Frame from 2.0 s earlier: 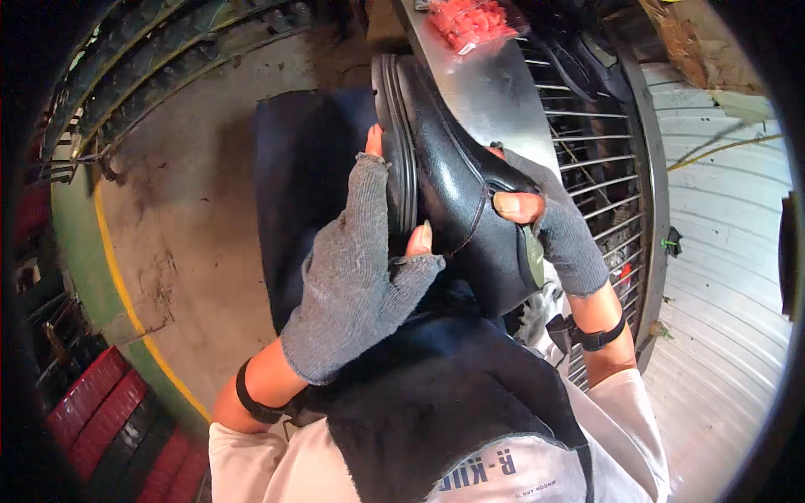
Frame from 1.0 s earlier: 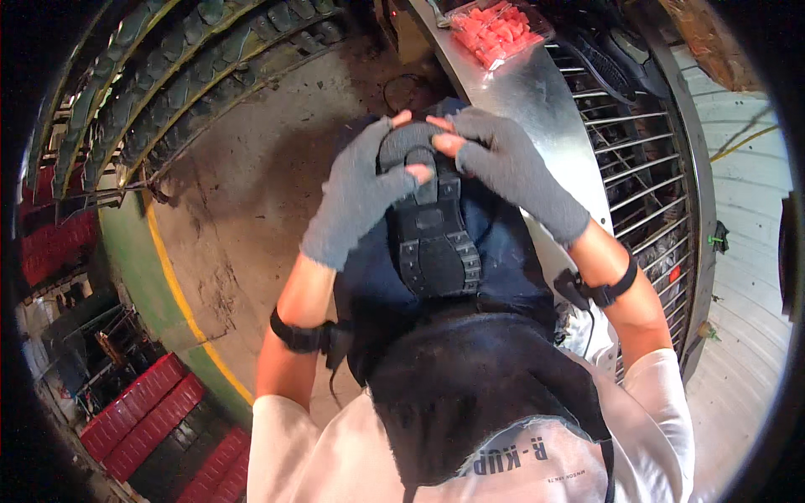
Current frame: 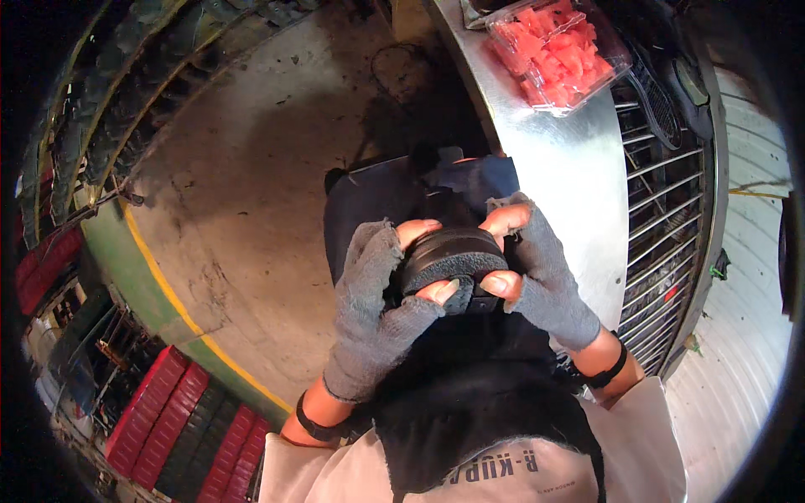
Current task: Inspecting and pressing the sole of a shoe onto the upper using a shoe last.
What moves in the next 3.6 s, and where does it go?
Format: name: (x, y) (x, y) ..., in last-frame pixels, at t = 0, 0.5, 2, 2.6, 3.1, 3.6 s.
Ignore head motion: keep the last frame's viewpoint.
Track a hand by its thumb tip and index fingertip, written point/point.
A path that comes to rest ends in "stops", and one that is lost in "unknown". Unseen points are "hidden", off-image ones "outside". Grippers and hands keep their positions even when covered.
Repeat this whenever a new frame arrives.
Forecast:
black leather shoe on green last: (453, 258) (456, 393) (672, 298) (664, 324) stops
black rubber sole: (654, 103) (654, 103) (654, 103) (666, 153) (487, 295) (462, 244)
black leather shoe upper on green last: (689, 91) (689, 91) (689, 91) (689, 91) (689, 91) (663, 97)
left hand: (448, 283)/(426, 226) (446, 413)/(436, 259) (457, 292)/(456, 289) (464, 290)/(468, 278) (474, 299)/(478, 265) (443, 274)/(448, 249)
right hand: (481, 280)/(486, 233) (483, 384)/(461, 284) (659, 267)/(680, 252) (652, 185)/(655, 188) (631, 178)/(634, 137) (665, 127)/(688, 101)

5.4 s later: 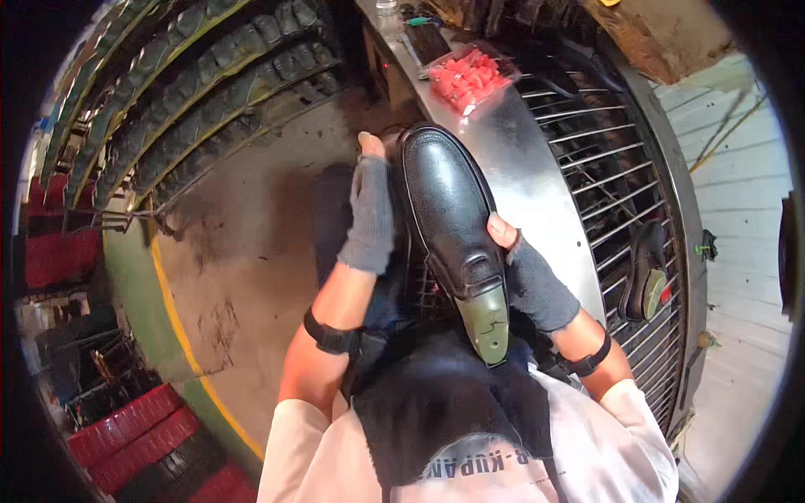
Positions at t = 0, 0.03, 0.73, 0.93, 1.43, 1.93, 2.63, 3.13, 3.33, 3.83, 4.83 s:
black rubber sole: (409, 233) (411, 231) (380, 191) (370, 177) (364, 196) (370, 166) (403, 203) (423, 179) (345, 141) (406, 206) (415, 238)
black leather shoe upper on green last: (455, 226) (456, 225) (451, 197) (399, 223) (367, 206) (307, 208) (382, 246) (411, 256) (335, 195) (409, 215) (373, 158)
left hand: (387, 139)/(413, 126) (388, 139)/(404, 129) (309, 120)/(366, 94) (325, 123)/(378, 99) (328, 126)/(391, 102) (356, 236)/(306, 138) (309, 251)/(344, 182) (467, 258)/(397, 147) (399, 147)/(330, 106) (459, 279)/(383, 190) (399, 221)/(380, 177)
right hand: (494, 215)/(451, 220) (494, 213)/(446, 220) (521, 175)/(442, 207) (464, 192)/(420, 209) (464, 188)/(420, 208) (418, 214)/(403, 251) (470, 263)/(444, 217) (461, 262)/(447, 127) (424, 285)/(471, 171) (473, 265)/(477, 208) (422, 193)/(418, 170)

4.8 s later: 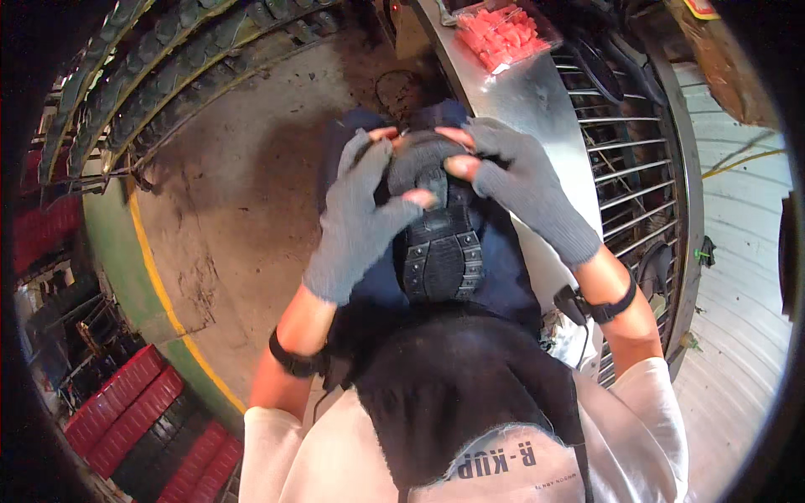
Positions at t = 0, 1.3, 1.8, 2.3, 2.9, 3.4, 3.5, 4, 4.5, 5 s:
black rubber sole: (436, 220) (440, 233) (439, 147) (438, 188) (425, 127) (427, 268) (430, 281) (601, 227) (629, 288) (629, 288)
black leather shoe upper on green last: (428, 138) (416, 171) (497, 260) (414, 262) (446, 267) (479, 291) (474, 301) (626, 239) (645, 295) (645, 295)
black rubber sole: (597, 69) (597, 69) (597, 69) (597, 69) (597, 69) (597, 69) (597, 69) (597, 69) (597, 69) (591, 124)
left hand: (420, 197)/(401, 141) (418, 207)/(408, 133) (475, 304)/(453, 199) (348, 184)/(381, 167) (426, 250)/(343, 158) (452, 148)/(442, 96) (460, 211)/(416, 132) (422, 213)/(434, 210) (444, 237)/(434, 232) (448, 238)/(442, 230)
right hand: (454, 170)/(448, 138) (443, 179)/(417, 141) (608, 187)/(516, 158) (461, 260)/(464, 254) (476, 265)/(482, 161) (555, 254)/(501, 230) (500, 278)/(473, 251) (640, 241)/(618, 228) (584, 122)/(604, 94) (593, 175)/(599, 168)

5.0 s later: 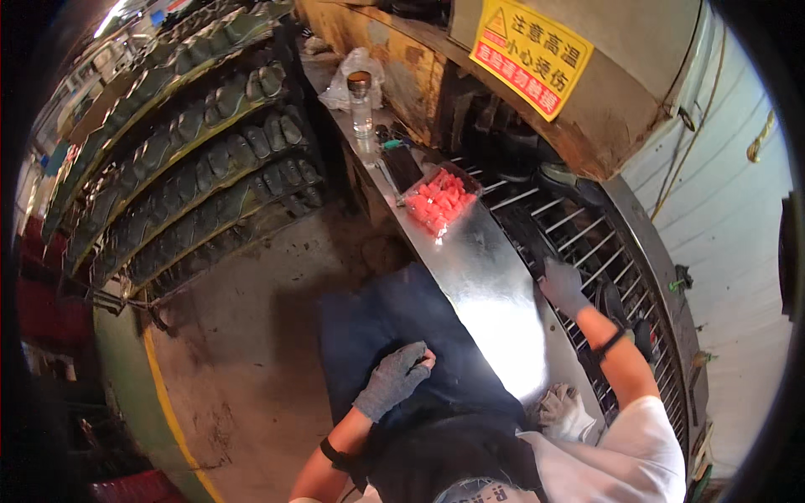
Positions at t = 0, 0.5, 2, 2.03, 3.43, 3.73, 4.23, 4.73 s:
black rubber sole: (528, 239) (513, 326) (440, 331) (434, 333) (365, 314) (361, 332) (365, 348) (367, 344)
black leather shoe upper on green last: (572, 185) (572, 185) (595, 252) (585, 255) (417, 347) (413, 352) (410, 358) (370, 394)
left hand: (432, 364)/(427, 359) (481, 357)/(480, 318) (418, 352)/(418, 343) (421, 352)/(421, 341) (329, 267)/(372, 245) (363, 288)/(389, 251) (368, 294)/(395, 264) (326, 405)/(297, 293)
right hand: (548, 278)/(551, 269) (542, 289)/(520, 311) (582, 246)/(585, 242) (583, 249)/(586, 245) (452, 316)/(416, 337) (451, 326)/(419, 343) (451, 329)/(423, 344) (411, 368)/(439, 388)

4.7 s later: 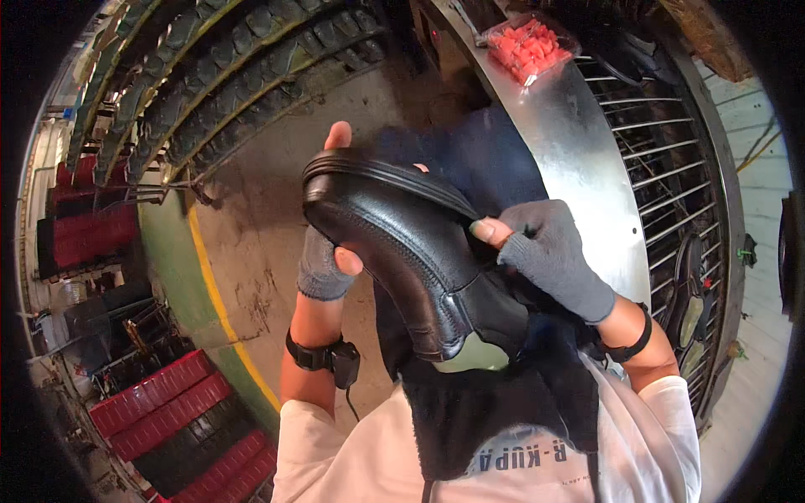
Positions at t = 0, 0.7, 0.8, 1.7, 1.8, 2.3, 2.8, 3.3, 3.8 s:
black rubber sole: (421, 186) (535, 149) (540, 137) (475, 194) (465, 193) (467, 203) (470, 216) (466, 192) (475, 264)
black leather shoe upper on green last: (415, 264) (506, 236) (553, 245) (534, 214) (525, 189) (476, 215) (465, 148) (461, 135) (462, 181)
left hand: (350, 275)/(331, 124) (498, 229)/(469, 120) (545, 237)/(514, 121) (514, 261)/(451, 170) (523, 265)/(441, 172) (448, 258)/(468, 241) (463, 195)/(441, 135) (462, 189)/(445, 133) (463, 314)/(468, 286)
right hand: (474, 236)/(502, 270) (591, 127)/(608, 34) (538, 214)/(523, 106) (569, 228)/(546, 205) (547, 249)/(549, 194) (497, 163)/(489, 137) (490, 170)/(484, 147) (493, 166)/(485, 136) (530, 310)/(518, 274)

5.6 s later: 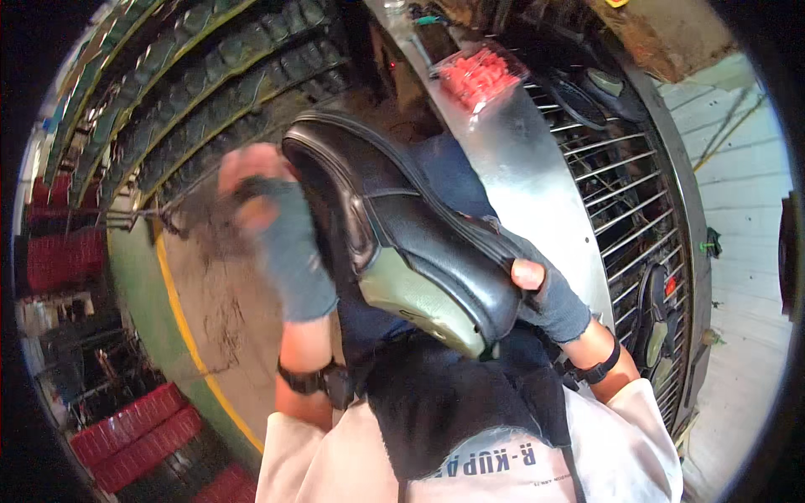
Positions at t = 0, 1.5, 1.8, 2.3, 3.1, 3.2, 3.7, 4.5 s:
black rubber sole: (421, 186) (426, 270) (448, 272) (571, 224) hidden hidden hidden (630, 263)
black leather shoe upper on green last: (409, 239) (474, 257) (487, 267) (587, 227) (647, 226) stops
black rubber sole: (576, 101) (576, 101) (576, 101) (576, 101) (559, 115) (577, 135) (464, 219) (457, 215)
black leather shoe upper on green last: (614, 92) (614, 92) (614, 92) (614, 92) (614, 92) (614, 92) (614, 92) (628, 156)
left hand: (234, 198)/(274, 136) (431, 166)/(425, 129) (457, 183)/(453, 143) (455, 207)/(464, 191) (450, 248)/(443, 249) (454, 247)/(454, 246) (451, 235)/(462, 233) (442, 235)/(449, 242)
right hand: (521, 262)/(458, 222) (528, 242)/(498, 242) (502, 237)/(488, 250) (615, 231)/(600, 233) (567, 145)/(574, 150) (573, 165)/(584, 168) (550, 149)/(548, 128) (621, 167)/(619, 149)

